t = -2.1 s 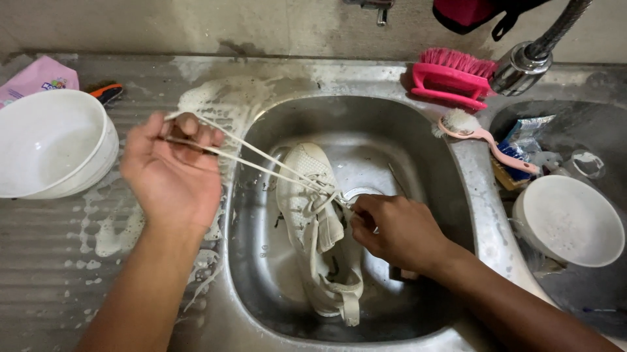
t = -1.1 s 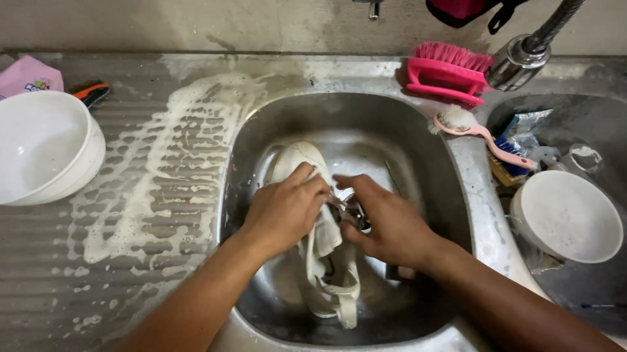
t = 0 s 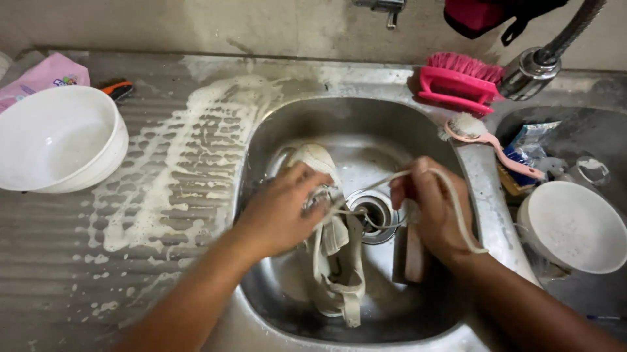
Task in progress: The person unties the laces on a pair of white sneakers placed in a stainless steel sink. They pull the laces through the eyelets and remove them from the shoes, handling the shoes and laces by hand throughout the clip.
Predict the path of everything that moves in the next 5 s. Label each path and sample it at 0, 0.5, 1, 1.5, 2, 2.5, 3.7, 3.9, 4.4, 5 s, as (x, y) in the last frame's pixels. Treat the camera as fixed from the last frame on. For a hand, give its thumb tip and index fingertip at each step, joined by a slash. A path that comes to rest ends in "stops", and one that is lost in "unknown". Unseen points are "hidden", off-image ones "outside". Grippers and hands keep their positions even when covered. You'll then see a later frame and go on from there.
white sneaker: (327, 233) (327, 233) (322, 235) (325, 236) (324, 235) (322, 234) (313, 237) stops
white shoelace: (392, 179) (393, 160) (368, 177) (366, 178) (358, 178) (320, 195) (240, 179) (218, 175) (197, 155) (201, 174)
left hand: (324, 198)/(328, 180) (315, 204)/(313, 198) (311, 202)/(306, 198) (316, 206)/(319, 185) (321, 201)/(310, 197) (299, 184)/(298, 193) (221, 158)/(219, 172) (192, 113)/(221, 140) (113, 93)/(133, 108) (158, 137)/(152, 127)
right hand: (422, 161)/(395, 188) (582, 114)/(551, 123) (342, 252)/(346, 233) (351, 251)/(351, 233) (349, 251)/(352, 232) (349, 251)/(353, 234) (347, 252)/(350, 235) (345, 255)/(351, 238) (345, 254)/(350, 238) (345, 252)/(342, 236)

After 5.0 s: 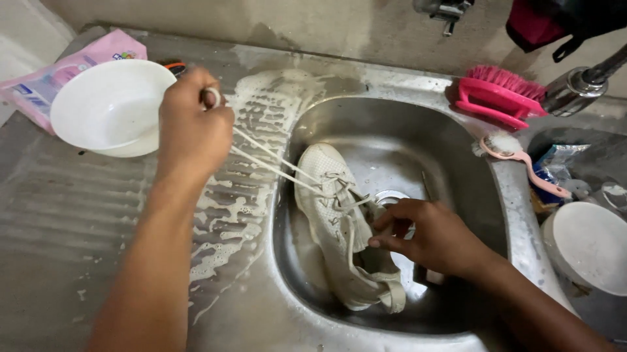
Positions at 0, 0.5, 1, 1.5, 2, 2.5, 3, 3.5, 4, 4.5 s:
white sneaker: (342, 230) (338, 230) (356, 230) (355, 227) (356, 222) stops
white shoelace: (257, 153) (255, 165) (249, 161) (254, 160) stops
left hand: (217, 114)/(214, 104) (230, 147)/(238, 98) (352, 244)/(359, 222) (349, 244)/(334, 233) (342, 246)/(336, 219) (337, 248)/(337, 216) (339, 248)/(340, 216) (340, 247)/(339, 217) (342, 251)/(335, 215) (347, 248)/(338, 213)
right hand: (377, 244)/(375, 229) (375, 214)/(369, 201) (356, 194)/(354, 193) (370, 188)/(381, 186) (359, 192)/(360, 183) (373, 174)/(372, 149) (381, 168)/(380, 141) (378, 171)/(377, 154) (404, 156)/(410, 132) (396, 162)/(400, 135)

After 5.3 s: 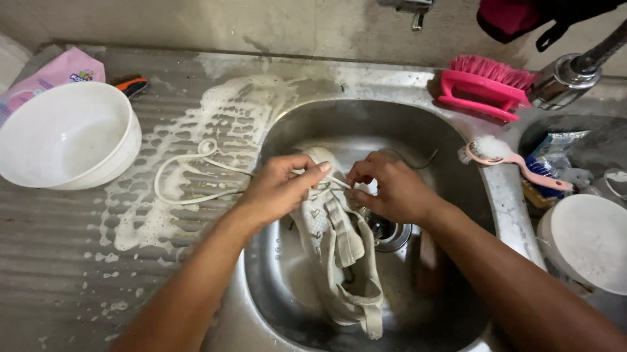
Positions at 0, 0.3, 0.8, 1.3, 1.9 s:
white shoelace: (230, 174) (226, 173) (233, 180) (298, 150) (221, 149)
left hand: (323, 168)/(318, 184) (320, 165)/(322, 143) (325, 173)/(325, 177) (325, 207)/(312, 144) (172, 126)/(140, 103)
right hand: (353, 193)/(351, 185) (340, 191)/(338, 180) (341, 181)/(346, 168) (341, 184)/(337, 178) (329, 201)/(309, 169)

